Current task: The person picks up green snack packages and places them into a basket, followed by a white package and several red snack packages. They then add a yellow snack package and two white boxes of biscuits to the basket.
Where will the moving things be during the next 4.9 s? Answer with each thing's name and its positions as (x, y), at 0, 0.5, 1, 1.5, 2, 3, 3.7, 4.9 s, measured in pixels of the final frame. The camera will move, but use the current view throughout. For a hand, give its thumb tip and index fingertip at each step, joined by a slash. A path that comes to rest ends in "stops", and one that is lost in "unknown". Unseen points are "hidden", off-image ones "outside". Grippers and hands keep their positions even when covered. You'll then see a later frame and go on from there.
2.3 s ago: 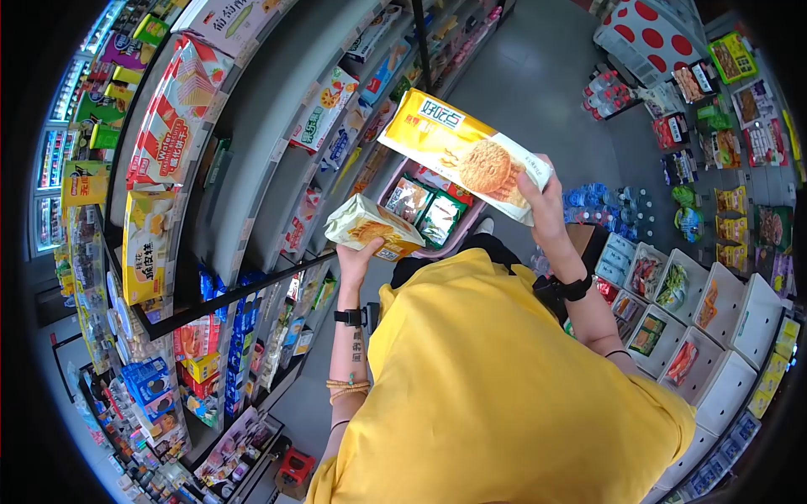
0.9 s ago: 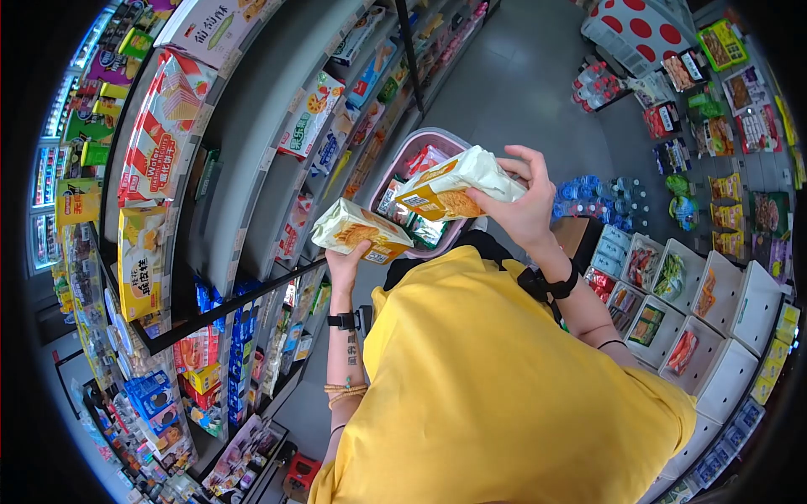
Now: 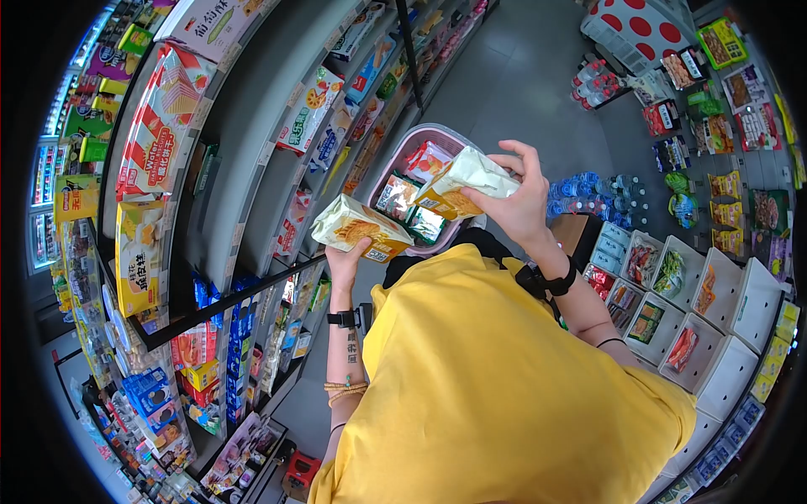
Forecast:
yellow and white biscuit pack: (464, 184) (471, 188) (471, 190) (470, 192) (468, 191) (451, 206) (429, 178) (411, 179)
yellow and white biscuit pack: (361, 229) (363, 230) (364, 232) (365, 232) (357, 239) (344, 253) (312, 264) (364, 229)

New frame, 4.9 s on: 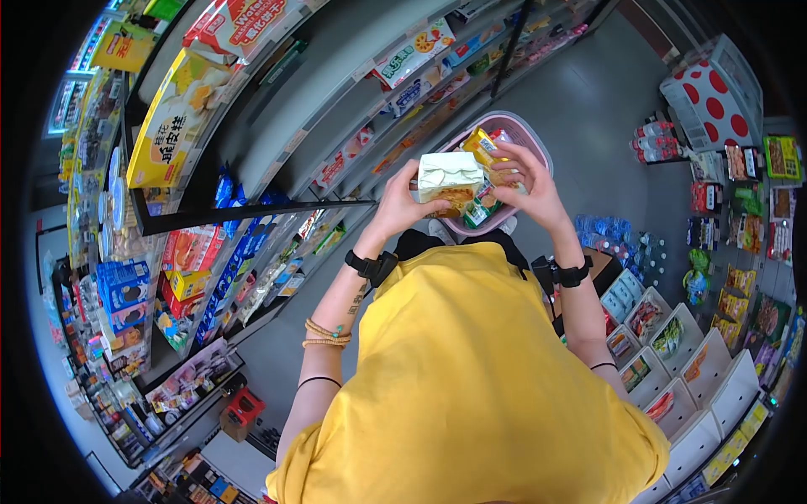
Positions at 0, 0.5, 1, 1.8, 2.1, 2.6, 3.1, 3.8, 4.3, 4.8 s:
yellow and white biscuit pack: (450, 183) (459, 188) (456, 186) (469, 210) (492, 222) (498, 219) (498, 201) (475, 188) stops
left hand: (448, 203)/(436, 168) (457, 207)/(449, 165) (454, 205)/(447, 165) (449, 213)/(449, 187) (429, 227)/(422, 212) (389, 242)/(386, 241) (389, 279)/(386, 279) (369, 248)/(361, 237) (317, 140)/(300, 136) (304, 157)/(297, 153)
right hand: (496, 191)/(500, 146) (477, 212)/(488, 150) (472, 210)/(483, 146) (491, 218)/(498, 197) (507, 232)/(526, 224) (510, 230)/(513, 217) (514, 214)/(514, 207) (491, 207)/(493, 201) (509, 207)/(517, 209) (538, 239)/(537, 240)

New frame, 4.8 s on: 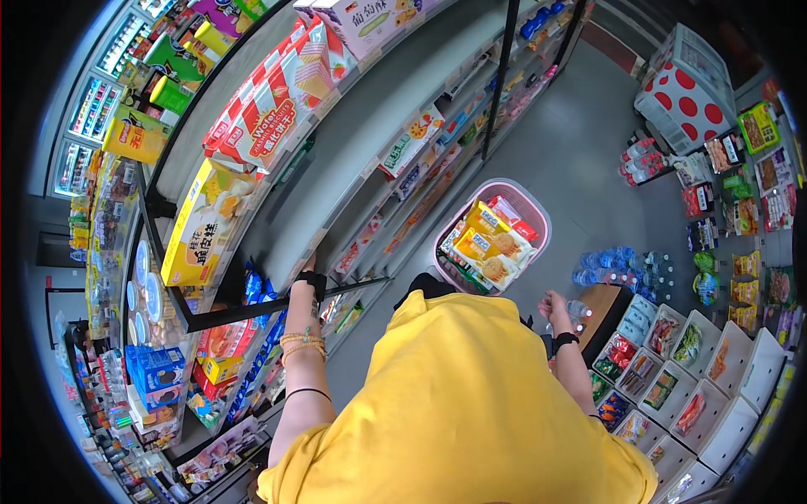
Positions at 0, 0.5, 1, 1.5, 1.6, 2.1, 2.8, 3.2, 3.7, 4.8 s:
yellow and white biscuit pack: hidden hidden (399, 254) (524, 267) (537, 261) (529, 265) (521, 262) (515, 264) (511, 261) (482, 267)
left hand: (320, 246)/(313, 243) (325, 235)/(318, 236) (398, 262)/(398, 243) (497, 278)/(485, 239) (495, 268)/(465, 218) (484, 237)/(482, 216) (449, 222)/(471, 228) (459, 235)/(470, 230) (459, 233)/(469, 229) (446, 243)/(452, 246)
right hand: (547, 291)/(547, 292) (541, 285)/(540, 286) (517, 286)/(521, 266) (544, 291)/(562, 255) (561, 290)/(578, 257) (597, 268)/(573, 257) (596, 272)/(573, 254) (582, 273)/(565, 289) (580, 268)/(560, 286) (509, 281)/(512, 275)

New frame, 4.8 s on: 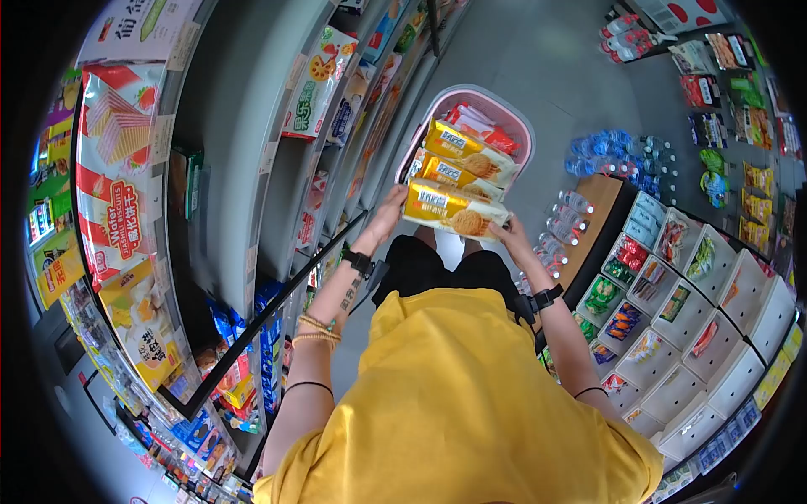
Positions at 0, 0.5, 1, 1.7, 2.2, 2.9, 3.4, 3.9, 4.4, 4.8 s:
yellow and white biscuit pack: (455, 210) (465, 170) (465, 171) (503, 196) stops
white fruit biscuit box with green lettering: (319, 82) (319, 82) (319, 82) (319, 82) (318, 80) (319, 78) (318, 79) (305, 104) (425, 219) (473, 229)
left hand: (405, 190)/(413, 190) (424, 170)/(418, 152) (340, 184)/(323, 175) (302, 114)/(299, 104) (294, 112)/(286, 105) (287, 106)/(291, 104) (285, 108)/(288, 101) (270, 141)/(275, 130) (362, 205)/(370, 201) (397, 189)/(386, 168)
right hand: (491, 223)/(495, 209) (488, 196)/(501, 186) (489, 200)/(512, 189) (587, 234)/(572, 229) (700, 444)/(686, 452) (703, 400)/(661, 408) (657, 299)/(620, 322) (591, 263)/(569, 278) (497, 230)/(475, 195) (516, 236)/(513, 209)

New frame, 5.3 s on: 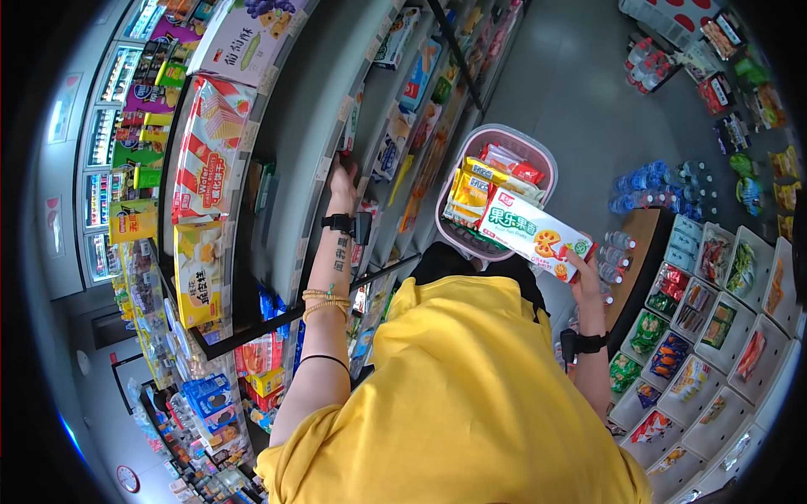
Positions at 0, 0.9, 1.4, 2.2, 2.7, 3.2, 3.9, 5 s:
white fruit biscuit box with green lettering: (536, 236) (527, 225) (538, 213) (532, 241) (524, 263) (482, 252) (476, 233) (475, 237)
white fruit biscuit box with green lettering: (352, 121) (349, 126) (355, 140) (475, 262) (514, 258) (471, 254) (465, 235) hidden
left hand: (335, 154)/(338, 151) (339, 146)/(340, 147) (351, 175)/(352, 168) (474, 276)/(479, 249) (471, 275)/(476, 262) (455, 264)/(441, 240) (453, 234)/(438, 206) (436, 277)/(430, 278)
right hand: (568, 253)/(576, 234) (561, 241)/(569, 222) (579, 230)/(578, 212) (574, 229)/(561, 218) (558, 253)/(549, 241) (506, 259)/(504, 250) (496, 248)/(502, 241) (526, 234)/(523, 244)

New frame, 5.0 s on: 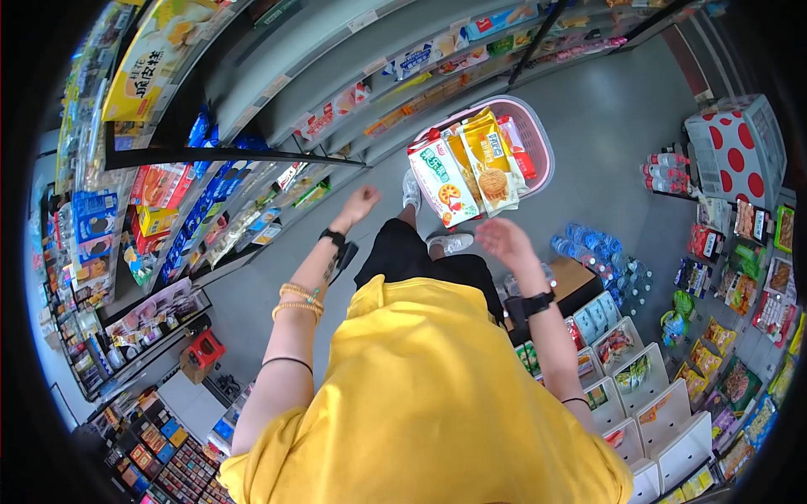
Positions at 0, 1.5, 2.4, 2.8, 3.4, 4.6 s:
left hand: (380, 196)/(374, 193) (391, 294)/(383, 287) (459, 284)/(449, 285) (459, 228)/(446, 232) (530, 144)/(519, 143) outside
right hand: (498, 214)/(488, 220) (523, 295)/(524, 285) (605, 233)/(602, 231) (634, 226)/(633, 225) (656, 159)/(654, 159) (637, 55)/(632, 55)

